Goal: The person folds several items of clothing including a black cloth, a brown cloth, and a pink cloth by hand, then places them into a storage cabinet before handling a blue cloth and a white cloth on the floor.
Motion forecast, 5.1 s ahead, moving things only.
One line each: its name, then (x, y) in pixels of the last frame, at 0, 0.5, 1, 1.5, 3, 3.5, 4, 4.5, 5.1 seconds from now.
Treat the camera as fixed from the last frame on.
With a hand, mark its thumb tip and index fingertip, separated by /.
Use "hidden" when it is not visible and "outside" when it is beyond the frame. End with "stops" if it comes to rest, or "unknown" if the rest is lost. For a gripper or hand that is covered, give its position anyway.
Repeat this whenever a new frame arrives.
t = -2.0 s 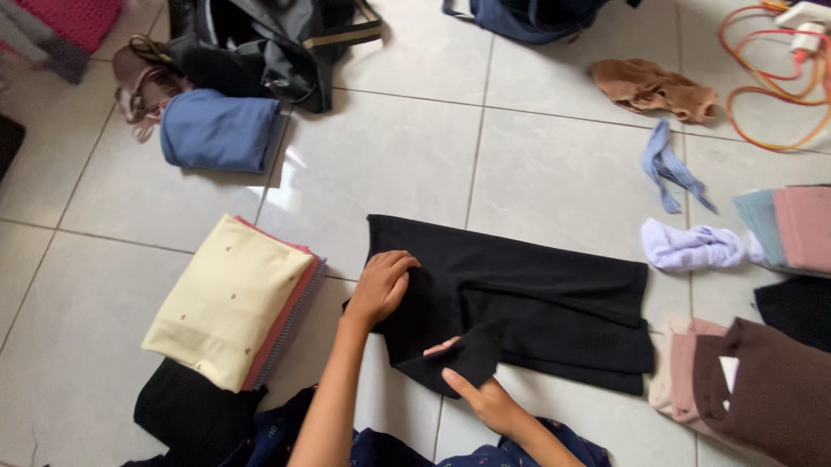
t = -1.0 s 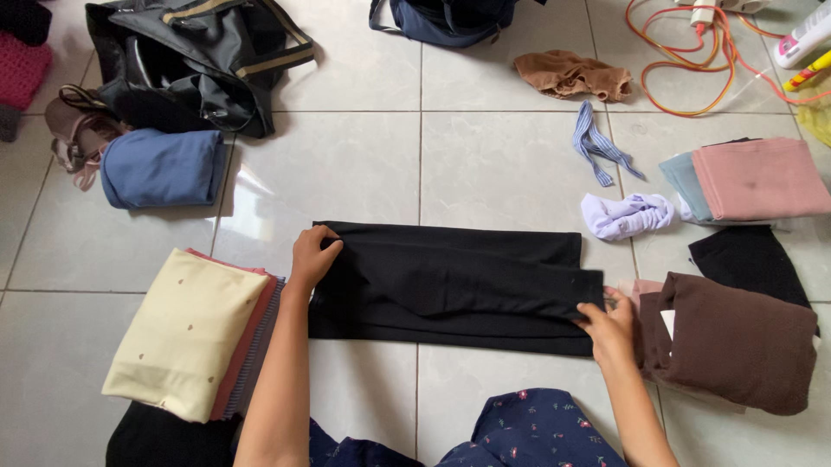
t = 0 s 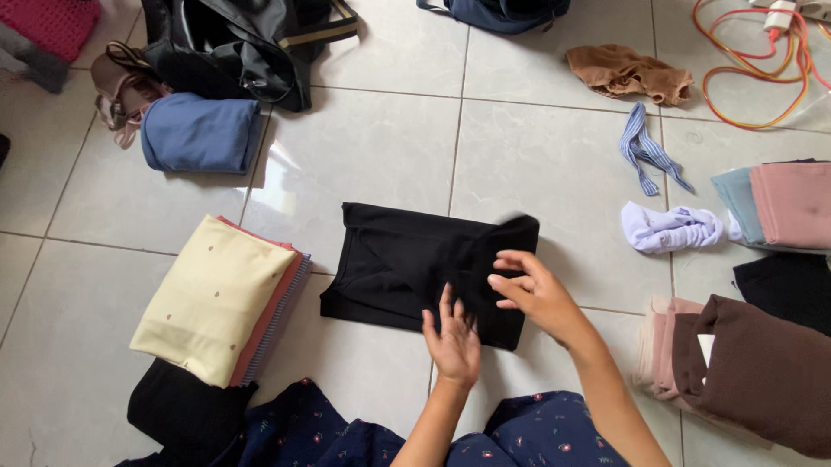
black long-sleeved top: (431, 275) (433, 274) (462, 281) (477, 272) (481, 283) (476, 283) (474, 286) (479, 285) (485, 271)
left hand: (433, 312)/(452, 281) (466, 298)/(464, 291) (438, 298)/(437, 297) (429, 287)/(441, 286) (416, 314)/(408, 332) (424, 287)/(423, 291) (419, 303)/(451, 286) (435, 332)/(465, 292) (434, 259)/(428, 281)
right hand: (500, 281)/(504, 258) (516, 243)/(526, 220) (514, 353)/(529, 339) (543, 298)/(536, 290) (542, 335)/(551, 344) (532, 284)/(540, 284) (538, 304)/(507, 290) (523, 318)/(507, 296) (535, 274)/(546, 293)

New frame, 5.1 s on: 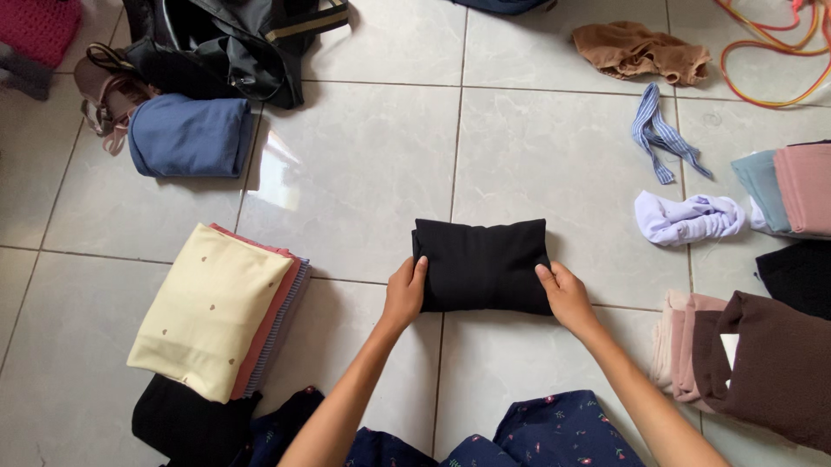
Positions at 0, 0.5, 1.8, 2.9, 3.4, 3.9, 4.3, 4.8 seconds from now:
black long-sleeved top: (482, 267) (487, 272) (480, 279) (465, 287) (469, 288) (467, 288) (469, 297) (462, 289)
left hand: (428, 258)/(423, 280) (447, 257)/(428, 233) (409, 239)/(412, 250) (422, 304)/(416, 319) (423, 311)/(415, 316) (409, 308)/(408, 309) (467, 273)/(442, 245) (426, 286)/(389, 290)
right hand: (534, 269)/(546, 287) (543, 263)/(556, 253) (557, 235)/(553, 240) (513, 274)/(525, 275) (519, 281)/(532, 279) (521, 285)/(532, 278) (491, 285)/(484, 257) (498, 278)/(531, 250)

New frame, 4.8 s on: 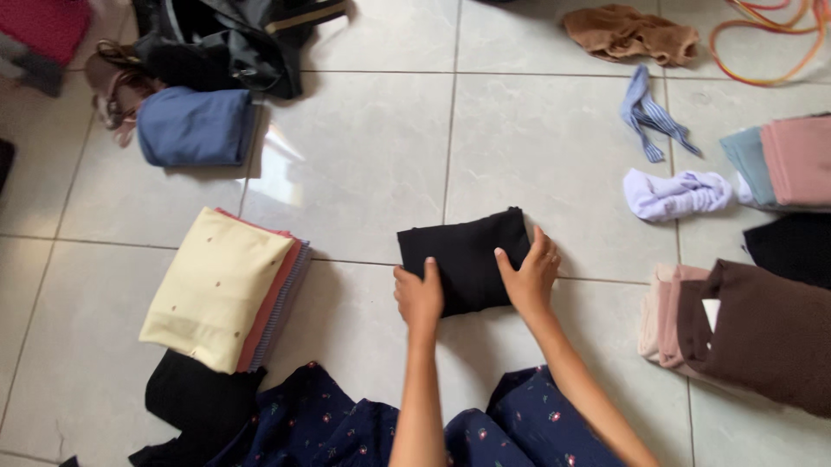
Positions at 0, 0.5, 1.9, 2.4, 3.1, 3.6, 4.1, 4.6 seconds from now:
black long-sleeved top: (466, 262) (534, 300) (549, 290) stops
folded dark brown cloth: (760, 330) (760, 330) (793, 341) (580, 302) (556, 296) (544, 302) (551, 296) (559, 299)
left hand: (431, 260)/(396, 267) (472, 270)/(463, 278) (716, 340)/(701, 331) (505, 248)/(539, 270) (541, 267)/(509, 230) (635, 310)/(632, 274) (513, 256)/(491, 274) (530, 251)/(526, 247)
right hand: (500, 251)/(531, 222) (559, 300)/(562, 284) outside/(830, 382) (627, 344)/(625, 323) (584, 340)/(613, 326) (638, 341)/(651, 325) (618, 268)/(632, 279) (638, 276)/(630, 300)

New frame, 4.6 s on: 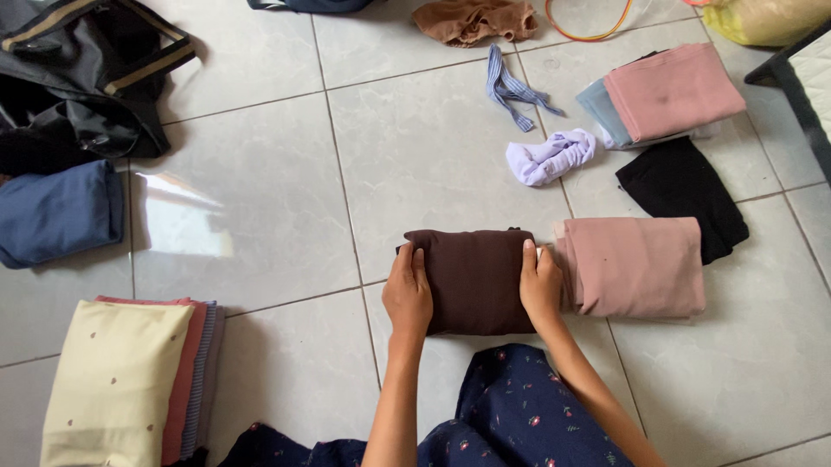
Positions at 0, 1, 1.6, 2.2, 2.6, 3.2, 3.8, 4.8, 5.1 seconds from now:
folded dusty pink cloth: (632, 267) (632, 267) (632, 267) (617, 247) (591, 248) (467, 286) (487, 283) (480, 281) (473, 280)
folded beige ribbed cloth: (560, 271) (560, 271) (560, 271) (641, 302) (481, 247) hidden hidden hidden hidden
left hand: (417, 251)/(416, 246) (413, 252)/(406, 253) (464, 248)/(448, 224) (462, 253)/(444, 229) (458, 257)/(445, 235) (424, 288)/(403, 246) (439, 251)/(424, 220) (439, 315)/(417, 269) (461, 322)/(505, 268)
right hand: (527, 239)/(529, 262) (520, 243)/(532, 241) (617, 292)/(643, 292) (615, 266)/(620, 258) (608, 303)/(597, 267) (501, 338)/(496, 296) (579, 233)/(539, 234) (571, 325)/(572, 316) (519, 321)/(510, 314)

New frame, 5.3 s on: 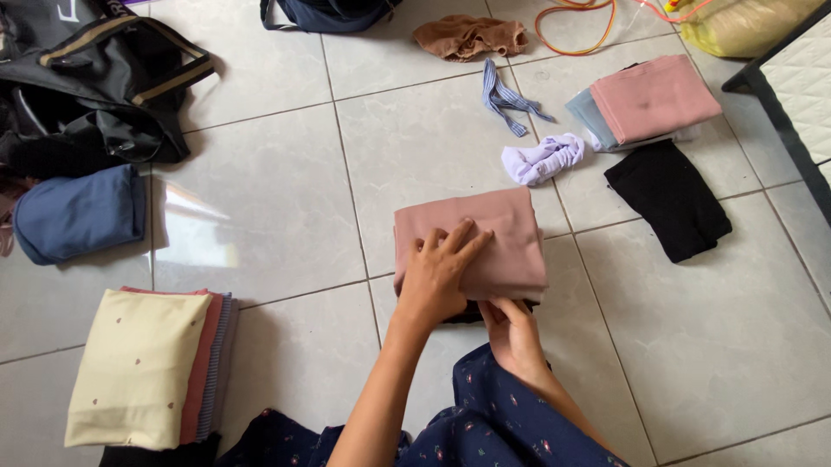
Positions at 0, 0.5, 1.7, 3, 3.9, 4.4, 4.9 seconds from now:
folded dusty pink cloth: (470, 246) (467, 227) (459, 259) (451, 278) (451, 278) hidden hidden
folded beige ribbed cloth: (519, 297) (513, 269) (582, 234) (484, 246) (481, 258) (486, 255) (474, 257)
left hand: (460, 289)/(487, 231) (462, 259)/(466, 215) (475, 281)/(471, 259) (434, 196)/(431, 209) (421, 219)/(417, 236) (381, 273)/(397, 296) (421, 262)/(406, 274)
right hand: (497, 296)/(493, 284) (475, 260)/(483, 249) (618, 259)/(618, 227) (536, 217)/(533, 232) (538, 221)/(545, 226) (569, 246)/(564, 256) (539, 257)/(541, 270)

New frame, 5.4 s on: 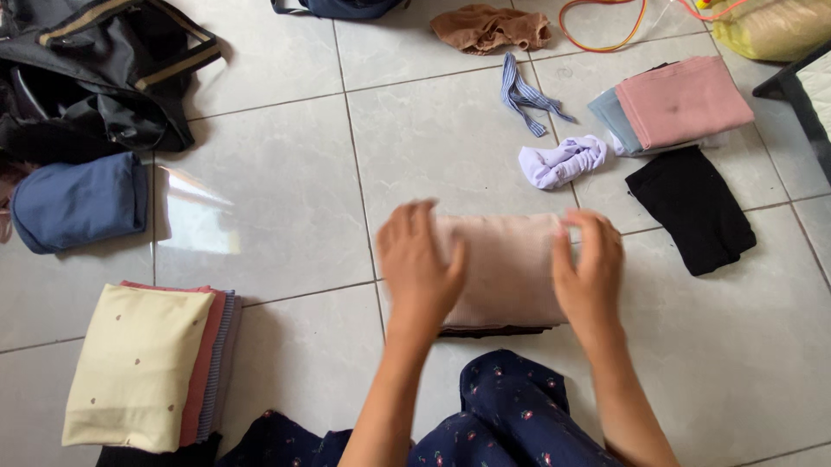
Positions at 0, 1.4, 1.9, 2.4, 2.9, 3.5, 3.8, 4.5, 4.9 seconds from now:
black long-sleeved top: (491, 333) hidden hidden hidden hidden outside outside outside hidden
folded beige ribbed cloth: (496, 270) (479, 292) (541, 258) (484, 165) outside outside outside hidden hidden
left hand: (454, 234)/(428, 206) (445, 281)/(436, 286) (505, 237)/(479, 223) (429, 79)/(406, 104) outside outside outside unknown
right hand: (560, 231)/(567, 219) (518, 286)/(523, 278) (610, 264)/(575, 255) (614, 166)/(568, 169) outside outside outside unknown

